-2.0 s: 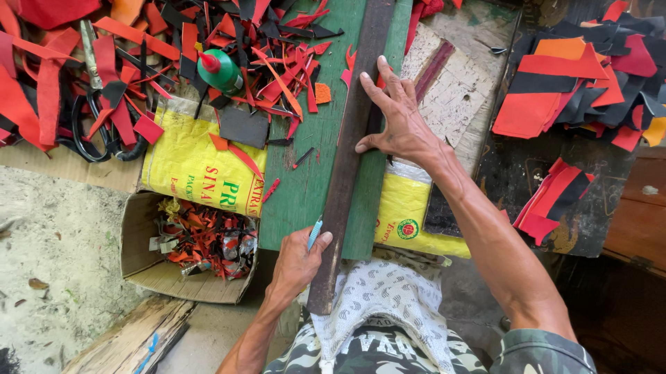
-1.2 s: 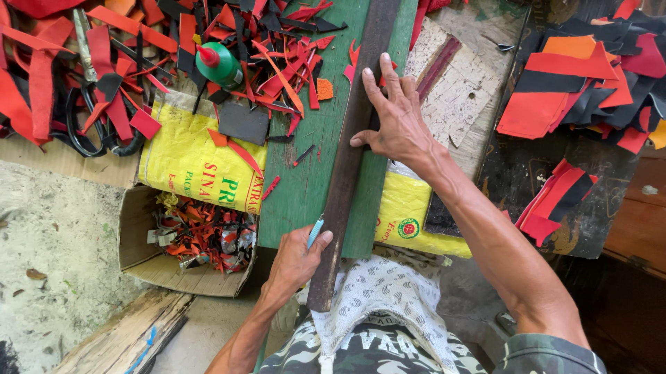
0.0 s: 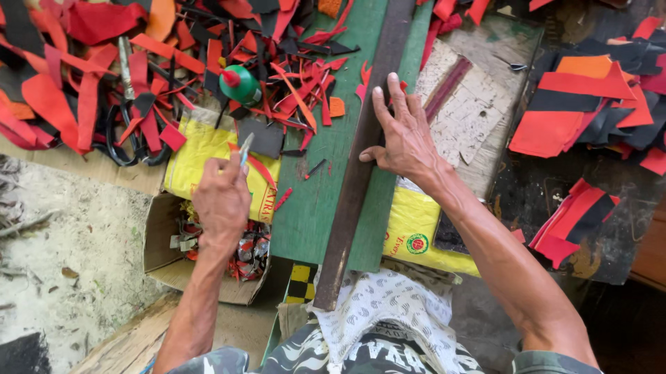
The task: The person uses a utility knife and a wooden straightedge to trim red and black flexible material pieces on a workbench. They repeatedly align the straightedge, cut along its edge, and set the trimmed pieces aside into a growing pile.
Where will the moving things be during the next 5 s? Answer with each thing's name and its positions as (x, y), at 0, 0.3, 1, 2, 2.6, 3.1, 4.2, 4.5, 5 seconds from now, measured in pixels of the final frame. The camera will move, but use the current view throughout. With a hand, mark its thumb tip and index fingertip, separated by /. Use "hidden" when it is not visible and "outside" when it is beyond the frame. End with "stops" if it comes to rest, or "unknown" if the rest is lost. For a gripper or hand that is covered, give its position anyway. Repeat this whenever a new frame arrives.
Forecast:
light blue utility knife: (245, 153) (251, 153) (356, 108) (379, 69) (369, 107) (362, 126) (378, 72) (376, 76) (370, 99)
long dark wooden straightedge: (365, 140) (368, 140) (372, 132) (381, 119) (377, 123) stops
left hand: (248, 167)/(244, 152) (251, 177)/(250, 162) (355, 111)/(361, 104) (381, 65)/(382, 68) (366, 109)/(369, 106) (359, 131)/(363, 126) (379, 67)/(383, 78) (376, 73)/(377, 82) (369, 100)/(369, 106)
right hand: (365, 161)/(380, 91) (368, 161)/(382, 90) (371, 152)/(392, 70) (383, 139)/(394, 64) (377, 142)/(393, 65) stops

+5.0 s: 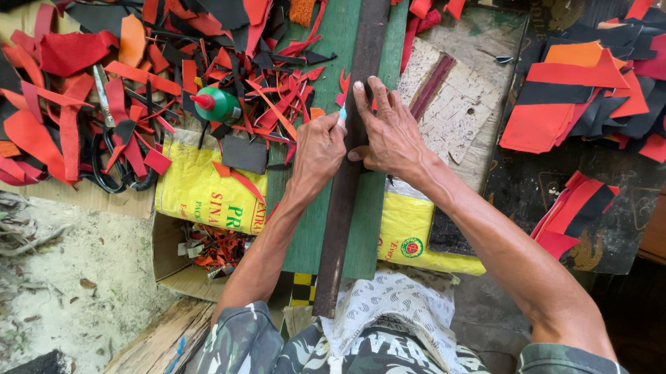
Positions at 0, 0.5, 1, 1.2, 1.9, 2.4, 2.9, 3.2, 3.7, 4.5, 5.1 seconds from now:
light blue utility knife: (341, 118) (340, 135) (338, 122) (347, 96) (346, 102) (341, 148) (346, 120) (345, 119) (331, 167) (297, 174) (290, 248)
long dark wooden straightedge: (352, 144) (352, 144) (352, 146) (356, 144) (355, 141) (356, 144) (355, 147) (355, 146) (353, 147) (354, 152) (330, 159)
pink, black and orange patchwork piece: (374, 107) (374, 108) (375, 108) (377, 106) (377, 105) (379, 108) (380, 110) (379, 109) (378, 111) (378, 140) (362, 142)
left hand: (340, 120)/(342, 125) (338, 139)/(340, 140) (337, 129)/(341, 120) (349, 96)/(352, 91) (344, 103)/(345, 112) (339, 147)/(341, 146) (348, 119)/(354, 121) (345, 119)/(350, 132) (327, 167)/(330, 180) (307, 170)/(298, 170) (310, 252)/(291, 247)
right hand: (355, 161)/(361, 84) (355, 162)/(362, 85) (354, 165)/(361, 85) (356, 165)/(362, 84) (359, 158)/(362, 83) (358, 161)/(363, 85) (361, 163)/(364, 87) (359, 161)/(363, 87) (357, 163)/(364, 88) (368, 152)/(382, 102) (373, 152)/(389, 109)

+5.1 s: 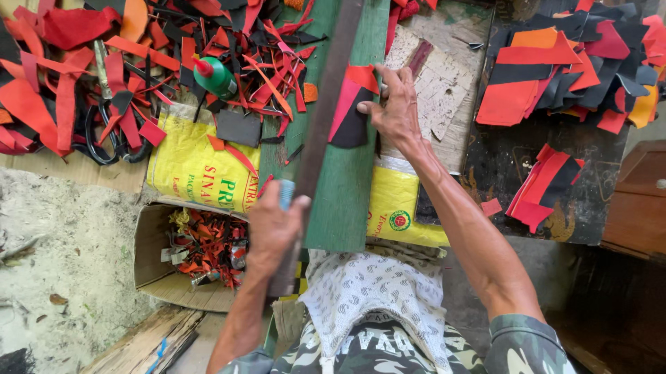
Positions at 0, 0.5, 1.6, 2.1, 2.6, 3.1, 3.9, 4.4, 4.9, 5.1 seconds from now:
light blue utility knife: (285, 194) (265, 194) (136, 29) outside outside (317, 57) (406, 40) (414, 70) (415, 79) (420, 82)
long dark wooden straightedge: (323, 116) (307, 115) (315, 103) stops
pink, black and orange patchwork piece: (352, 107) (355, 104) (513, 80) stops
red and black patchwork piece: hidden hidden outside outside outside (353, 100) (471, 71) (464, 92) (458, 96) (463, 101)
left hand: (305, 198)/(286, 194) (282, 191)/(274, 191) (158, 37)/(159, 51) outside outside (325, 73)/(319, 64) (435, 58)/(423, 51) (441, 80)/(435, 81) (436, 96)/(430, 93) (442, 98)/(437, 95)
right hand: (362, 107)/(376, 63) (373, 91)/(384, 70) (409, 135)/(406, 113) (410, 130)/(408, 112) (413, 128)/(412, 109) (402, 133)/(403, 120) (473, 125)/(475, 102) (490, 83)/(498, 58) (483, 105)/(487, 89) (489, 99)/(495, 80)

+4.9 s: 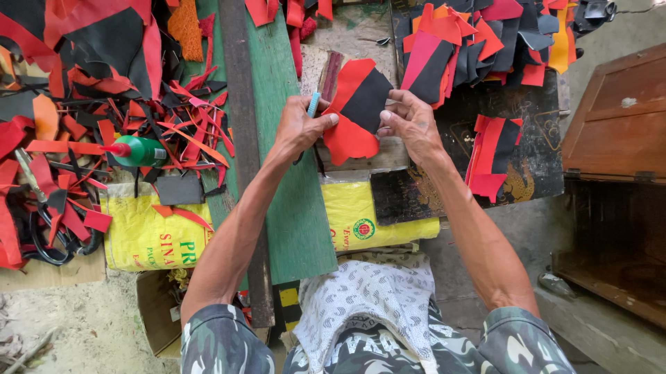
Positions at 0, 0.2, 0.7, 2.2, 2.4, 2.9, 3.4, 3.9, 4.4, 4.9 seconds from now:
light blue utility knife: (312, 106) (315, 109) (312, 119) (287, 77) (293, 75) (309, 68) (322, 69) (334, 57) (328, 52) (337, 50)
red and black patchwork piece: (356, 110) (360, 115) (365, 108) (334, 108) (338, 106) (346, 103) (355, 108) (365, 103) (367, 99) (368, 98)
left hand: (337, 116)/(332, 114) (340, 118)/(337, 114) (339, 132)/(329, 132) (304, 84)/(305, 74) (310, 83)/(312, 71) (319, 80)/(317, 69) (330, 83)/(330, 71) (345, 68)/(348, 57) (337, 66)/(339, 59) (339, 65)/(338, 60)
right hand: (383, 111)/(386, 92) (384, 106)/(388, 84) (387, 103)/(394, 85) (361, 153)/(358, 146) (368, 151)/(363, 145) (384, 150)/(383, 131) (387, 147)/(387, 127) stops

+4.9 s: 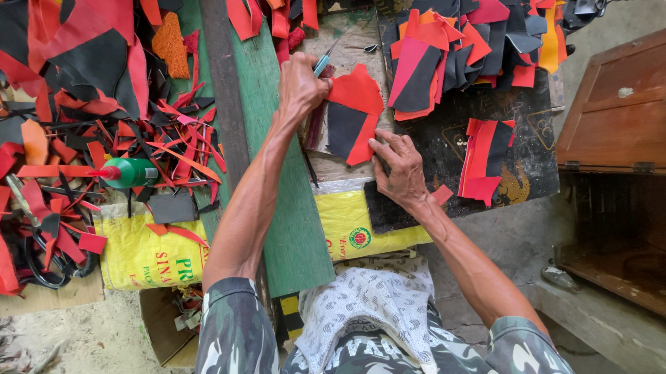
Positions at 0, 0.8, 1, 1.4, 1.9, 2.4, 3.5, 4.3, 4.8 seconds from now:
light blue utility knife: (321, 65) (320, 66) (318, 66) (316, 66) (313, 67) (317, 69) (316, 75) (291, 78) (293, 118)
red and black patchwork piece: (354, 113) (353, 114) (353, 114) (352, 114) (353, 114) (353, 114) (351, 116) (344, 98) (347, 136)
left hand: (324, 80)/(322, 75) (326, 81)/(322, 76) (326, 80)/(322, 73) (326, 80)/(319, 74) (324, 81)/(320, 75) (330, 84)/(325, 72) (321, 90)/(319, 85) (316, 91)/(311, 88) (305, 123)/(296, 128)

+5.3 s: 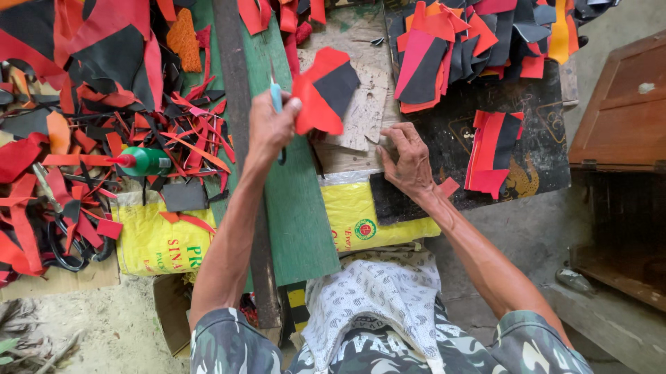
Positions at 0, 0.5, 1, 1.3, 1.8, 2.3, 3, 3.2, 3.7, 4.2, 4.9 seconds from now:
light blue utility knife: (276, 100) (318, 124) (314, 111) (319, 81) (322, 93) (315, 99) (331, 102) stops
red and black patchwork piece: (326, 91) (348, 109) (353, 111) (356, 108) (356, 107) (354, 112) (366, 122) stops
left hand: (300, 104)/(295, 105) (334, 134)/(324, 131) (339, 118)/(319, 125) (340, 92)/(328, 84) (337, 105)/(326, 102) (333, 114)/(324, 109) (343, 122)/(336, 115) stops
right hand: (381, 148)/(383, 133) (379, 152)/(384, 136) (381, 144)/(381, 137) (382, 145)/(382, 137) (383, 145)/(383, 137) (384, 150)/(384, 139) (396, 153)/(390, 134) (388, 148)/(387, 135) (384, 151)/(385, 133) (380, 161)/(383, 131) (379, 160)/(383, 133)

